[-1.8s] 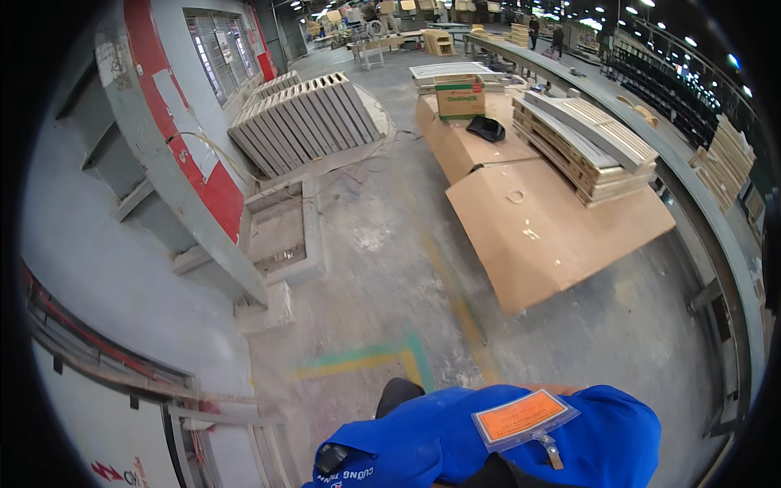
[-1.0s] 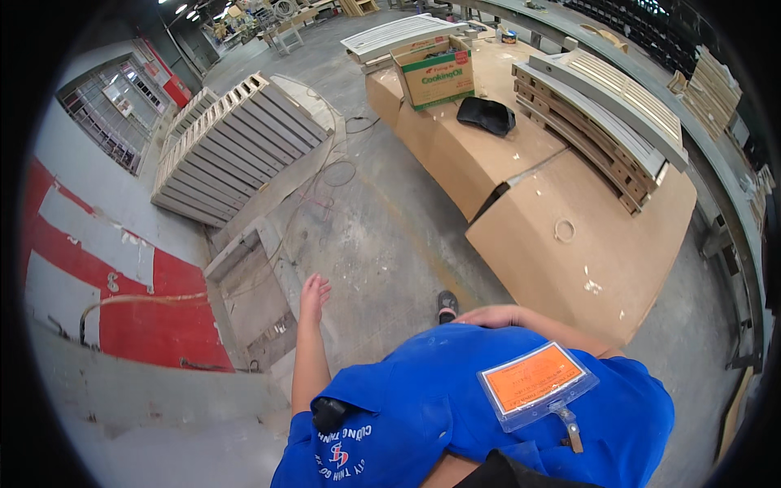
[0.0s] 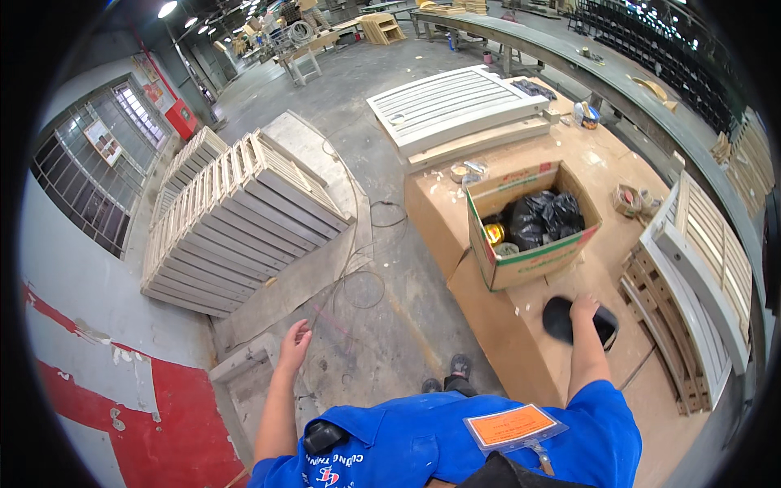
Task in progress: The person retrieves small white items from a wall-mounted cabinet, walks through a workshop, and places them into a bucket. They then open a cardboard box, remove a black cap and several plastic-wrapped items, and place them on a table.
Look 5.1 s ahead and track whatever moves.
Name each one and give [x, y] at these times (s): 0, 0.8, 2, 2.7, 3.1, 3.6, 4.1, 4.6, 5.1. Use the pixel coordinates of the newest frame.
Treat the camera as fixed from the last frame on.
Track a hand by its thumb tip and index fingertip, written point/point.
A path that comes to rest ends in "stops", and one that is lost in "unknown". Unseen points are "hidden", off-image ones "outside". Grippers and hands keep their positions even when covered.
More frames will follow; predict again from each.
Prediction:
black cap: [578, 322] [309, 308] [593, 156] [541, 148] [517, 167] [497, 168] stops
black plastic bag: [560, 213] [560, 213] [560, 213] [560, 213] [567, 232] [581, 213] [579, 215] [579, 257] [562, 202]
yellow drink can: [493, 233] [493, 233] [493, 233] [493, 233] [493, 233] [493, 233] [493, 233] [493, 233] [532, 227]
left hand: [312, 344]/[308, 332] [264, 326]/[286, 327] [351, 233]/[352, 225] [519, 152]/[535, 140] [504, 160]/[506, 164] [529, 175]/[541, 159] [573, 193]/[578, 202] [552, 198]/[551, 211] [489, 239]/[498, 246]
right hand: [572, 310]/[578, 299] [331, 301]/[336, 300] [612, 169]/[617, 169] [550, 185]/[567, 157] [583, 239]/[589, 237] [599, 197]/[605, 204] [588, 234]/[605, 246] [630, 287]/[637, 290] [587, 210]/[610, 211]

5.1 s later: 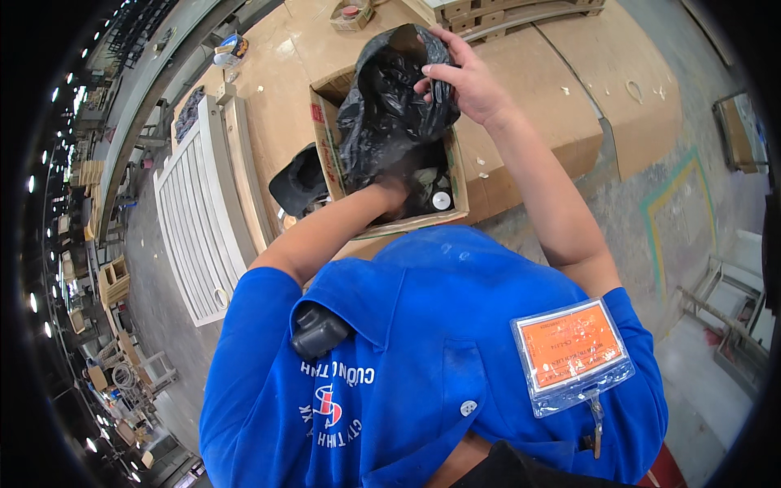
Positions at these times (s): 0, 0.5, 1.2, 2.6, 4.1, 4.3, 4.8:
black plastic bag: [393, 104] [413, 99] [388, 106] [405, 103] [360, 172] [360, 175] [365, 196]
yellow drink can: [398, 147] [403, 88] [396, 100] [397, 102] hidden hidden hidden
left hand: [395, 204]/[402, 191] [398, 92]/[378, 68] [399, 195]/[401, 191] [385, 96]/[380, 74] [350, 127]/[351, 116] [365, 132]/[363, 124] [378, 138]/[376, 139]
right hand: [428, 71]/[427, 37] [437, 74]/[414, 47] [415, 66]/[406, 36] [447, 53]/[437, 32] [373, 96]/[370, 105] [387, 99]/[374, 106] [381, 162]/[379, 163]

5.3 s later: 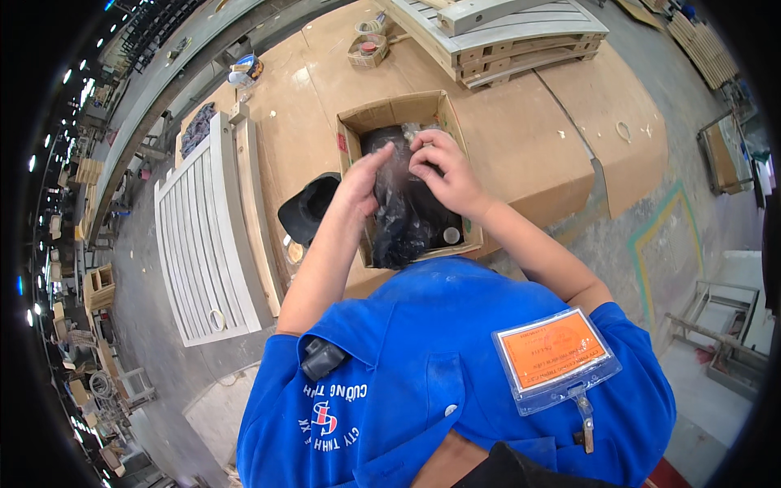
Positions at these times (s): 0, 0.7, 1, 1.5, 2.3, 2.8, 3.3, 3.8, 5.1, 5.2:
black plastic bag: [405, 210] [421, 177] [404, 140] [418, 148] [409, 156] stops
gray-green rag: [435, 223] [435, 223] [435, 223] [435, 223] [435, 223] [434, 229] [424, 235] [414, 234] hidden hidden
left hand: [385, 146]/[396, 149] [355, 147]/[352, 155] [354, 119]/[349, 116] [444, 167]/[438, 137] [410, 237]/[412, 228] [426, 236]/[423, 231] [408, 239]/[403, 236] [406, 251]/[403, 248] [328, 239]/[321, 224] [327, 226]/[324, 215]
right hand: [413, 176]/[416, 167] [491, 146]/[495, 145] [444, 99]/[442, 96] [404, 143]/[412, 122] [445, 170]/[445, 134] [486, 217]/[485, 196] [483, 195]/[476, 182] [455, 238]/[448, 238] [422, 244]/[418, 241] [417, 245]/[415, 240]

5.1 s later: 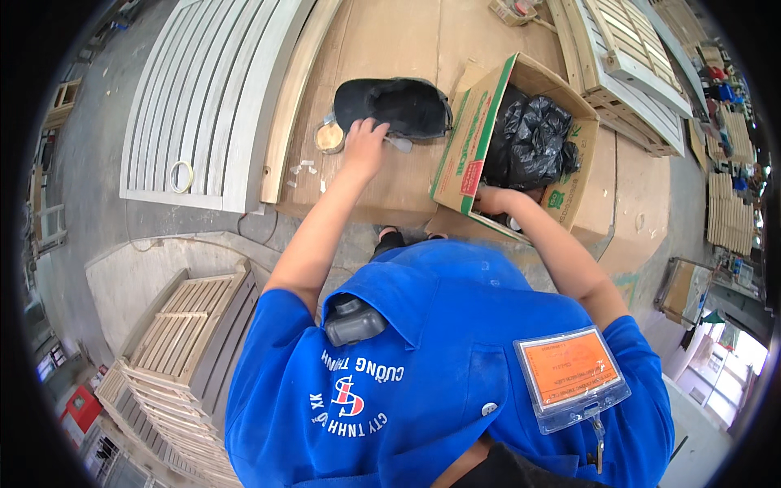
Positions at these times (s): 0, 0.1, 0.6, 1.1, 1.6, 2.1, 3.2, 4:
black cap: [392, 109] [393, 108] [464, 52] [511, 194] [506, 198] [506, 198] [506, 198] hidden
cluster of three putty cups with spatula: [332, 135] [332, 135] [332, 135] [332, 135] [332, 135] [343, 132] [318, 238] [244, 365]
small white glue bottle: [400, 144] [400, 144] [400, 144] [400, 144] [400, 144] [407, 147] [305, 151] [230, 268]
left hand: [384, 146]/[385, 126] [384, 131]/[386, 117] [450, 38]/[453, 29] [381, 139]/[377, 143] [320, 142]/[292, 146] [346, 154]/[316, 136] [330, 256]/[286, 242] [267, 369]/[243, 373]
right hand: [470, 207]/[463, 200] [468, 206]/[463, 199] [525, 108]/[561, 44] [512, 186]/[515, 174] [502, 160]/[503, 136] [403, 151]/[404, 139] [287, 130]/[287, 139] [231, 282]/[237, 276]

